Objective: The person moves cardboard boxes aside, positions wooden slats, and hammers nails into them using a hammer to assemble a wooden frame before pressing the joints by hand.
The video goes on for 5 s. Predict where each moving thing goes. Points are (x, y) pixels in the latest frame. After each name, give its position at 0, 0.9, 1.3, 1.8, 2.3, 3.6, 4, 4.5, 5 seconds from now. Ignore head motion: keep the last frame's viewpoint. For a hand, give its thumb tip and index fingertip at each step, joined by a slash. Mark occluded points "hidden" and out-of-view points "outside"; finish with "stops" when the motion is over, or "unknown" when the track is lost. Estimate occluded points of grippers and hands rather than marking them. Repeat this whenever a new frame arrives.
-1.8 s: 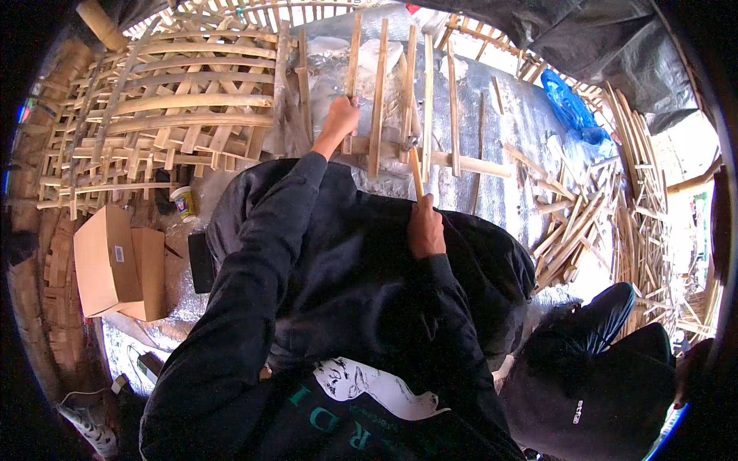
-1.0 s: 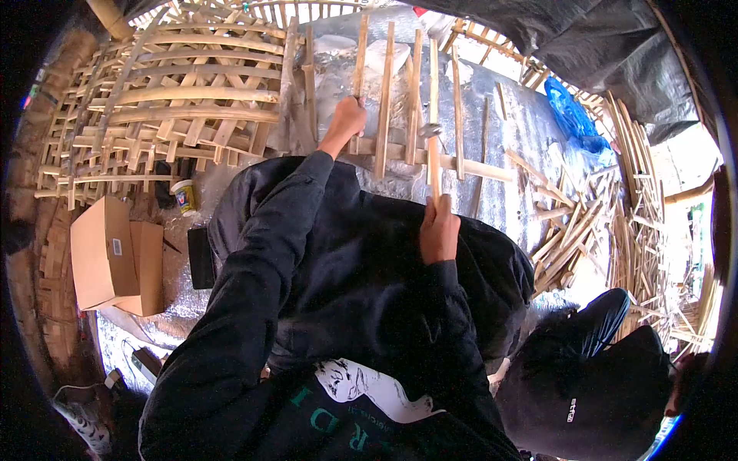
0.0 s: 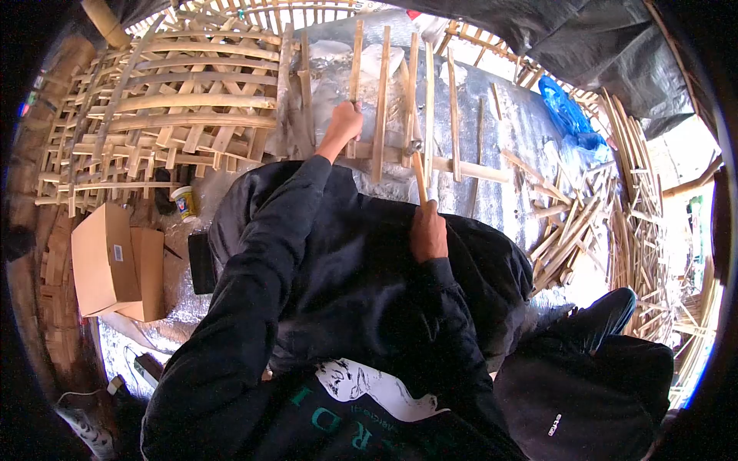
hammer with wooden handle: (420, 180) (428, 181) (429, 178) (444, 162) (441, 153) (440, 166) (435, 156) (426, 167) (413, 180)
left hand: (361, 101)/(358, 120) (362, 102)/(362, 106) (371, 112)/(373, 111) (374, 111)/(371, 117) (374, 112)/(372, 117) (375, 109)/(377, 117) (375, 114)/(377, 116) (377, 109)/(377, 118) (374, 116)/(376, 116)
right hand: (420, 209)/(427, 212) (424, 205)/(432, 212) (427, 203)/(435, 212) (428, 193)/(437, 195) (433, 187)/(441, 191) (424, 196)/(432, 200) (427, 190)/(436, 197) (423, 198)/(431, 204) (415, 207)/(424, 209)

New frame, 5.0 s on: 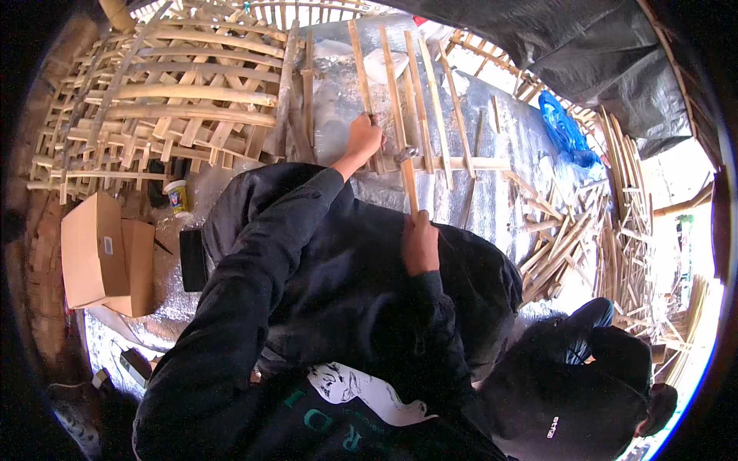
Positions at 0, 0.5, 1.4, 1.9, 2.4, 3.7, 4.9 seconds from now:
hammer with wooden handle: (411, 189) (416, 190) (456, 172) (445, 175) (421, 188) (444, 177) (425, 185)
right hand: (411, 216)/(419, 218) (413, 220)/(421, 223) (433, 204)/(439, 212) (427, 207)/(434, 214) (416, 216)/(423, 220) (423, 210)/(433, 217) (421, 215)/(428, 220)

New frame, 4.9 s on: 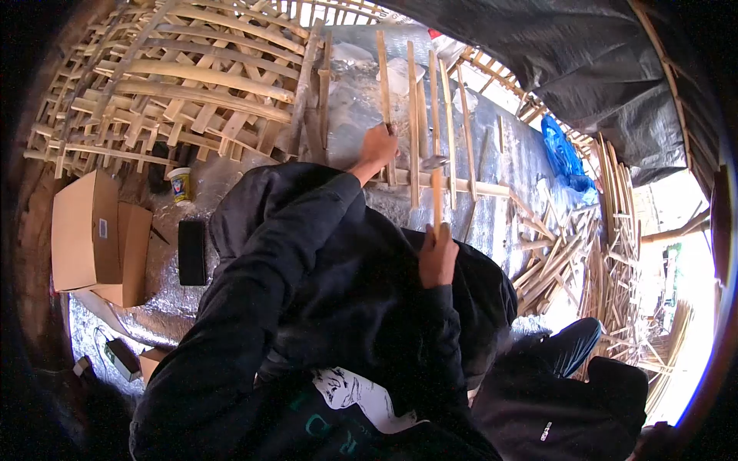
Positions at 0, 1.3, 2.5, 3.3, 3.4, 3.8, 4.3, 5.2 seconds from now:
hammer with wooden handle: (437, 198) (418, 200) (426, 201) (432, 196) (432, 196) (446, 196) (447, 188) (420, 206)
wooden slat frame: (435, 138) (432, 150) (429, 151) (439, 159) (440, 160) (441, 148) (439, 150) (433, 144)
left hand: (395, 127)/(393, 137) (390, 124)/(388, 138) (385, 115)/(392, 117) (394, 140)/(396, 127) (395, 138)/(398, 122) (396, 137)/(394, 112) (395, 140)/(395, 125) (394, 137)/(396, 126)
right hand: (431, 227)/(436, 232) (414, 229)/(420, 233) (416, 229)/(425, 227) (420, 226)/(425, 229) (422, 226)/(425, 228) (436, 226)/(441, 226) (439, 222)/(442, 228) (417, 238)/(422, 236)

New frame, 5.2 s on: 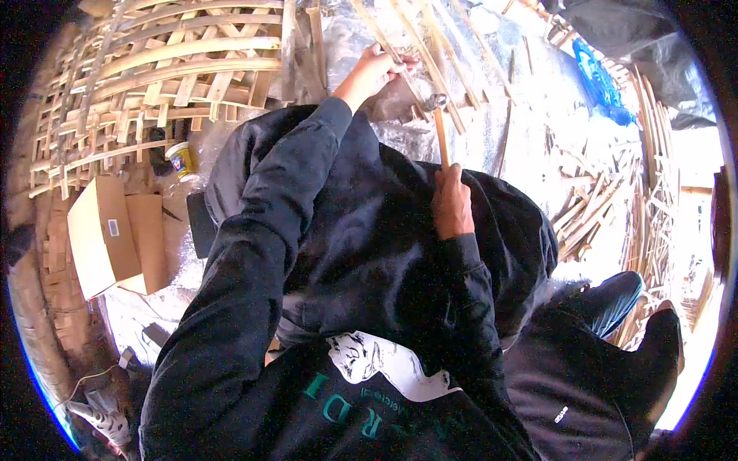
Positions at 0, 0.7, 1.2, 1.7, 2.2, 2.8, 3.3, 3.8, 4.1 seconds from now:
hammer with wooden handle: (442, 138) (437, 134) (447, 141) (484, 119) (461, 128) (452, 124) (436, 132) (442, 130) (444, 129)
left hand: (401, 63)/(402, 51) (400, 64)/(400, 51) (400, 64)/(400, 52) (398, 62)/(403, 49) (403, 65)/(405, 49) (399, 63)/(402, 47) (403, 64)/(406, 49) (404, 57)/(400, 52) (371, 85)/(376, 78)
right hand: (441, 176)/(447, 174) (437, 171)/(442, 177) (438, 170)/(448, 171) (464, 154)/(473, 158) (450, 162)/(460, 168) (445, 163)/(455, 170) (436, 168)/(445, 172) (439, 165)/(447, 170) (440, 163)/(446, 167)

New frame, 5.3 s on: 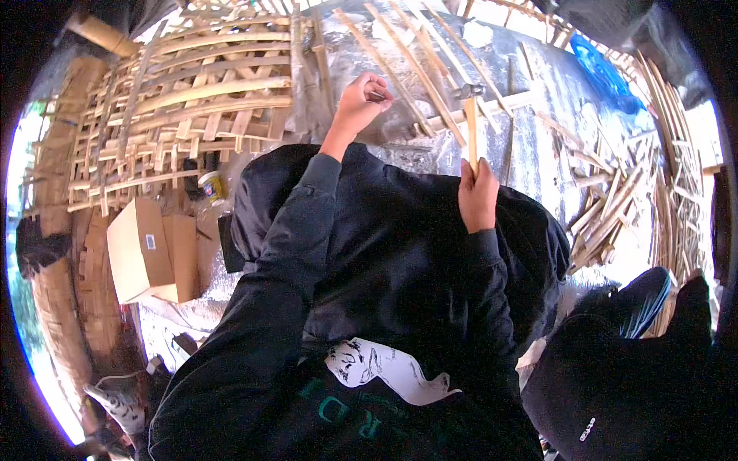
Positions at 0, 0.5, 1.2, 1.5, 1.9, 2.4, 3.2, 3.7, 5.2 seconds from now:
hammer with wooden handle: (472, 131) (551, 157) (531, 149) (527, 157) stops
wooden slat frame: (447, 83) (449, 82) (422, 72) (378, 74) (375, 89) (389, 81) (338, 74) (345, 78) (345, 78)
wooden slat: (567, 138) (567, 138) (567, 138) (567, 138) (573, 126) (590, 44) (511, 100) (494, 84) (384, 27)
left hand: (388, 101)/(385, 87) (418, 121)/(422, 105) (363, 88)/(368, 80) (296, 78)/(301, 72) (306, 91)/(307, 88) (312, 91)/(308, 82) (261, 98)/(243, 96) (283, 83)/(268, 68) (400, 76)/(401, 64)
right hand: (465, 160)/(474, 173) (543, 173)/(547, 178) (526, 162)/(531, 158) (557, 136)/(563, 126) (564, 133)/(565, 127) (549, 70)/(550, 46) (509, 119)/(496, 110) (486, 137)/(494, 111) (422, 79)/(420, 72)

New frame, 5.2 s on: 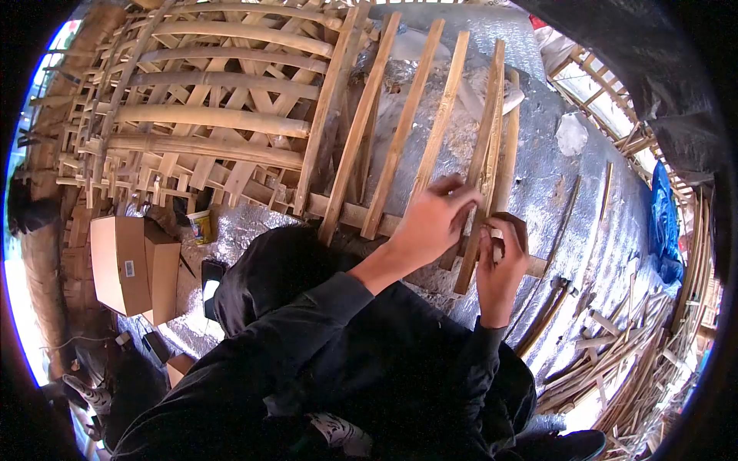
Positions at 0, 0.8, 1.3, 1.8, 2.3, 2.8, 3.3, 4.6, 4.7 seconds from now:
wooden slat: (485, 184) (485, 172) (485, 165) (485, 166) (484, 164) (490, 169) (500, 175) (516, 192) (513, 191)
left hand: (465, 212)/(474, 199) (475, 255)/(529, 229) (472, 270)/(517, 248) (471, 272)/(522, 243) (472, 268)/(507, 249) (473, 263)/(499, 248) (471, 258)/(501, 248) stops
right hand: (490, 231)/(492, 221) (535, 240)/(531, 227) (532, 239)/(534, 230) (532, 239)/(532, 228) (527, 240)/(532, 224) (518, 246)/(521, 227) stops

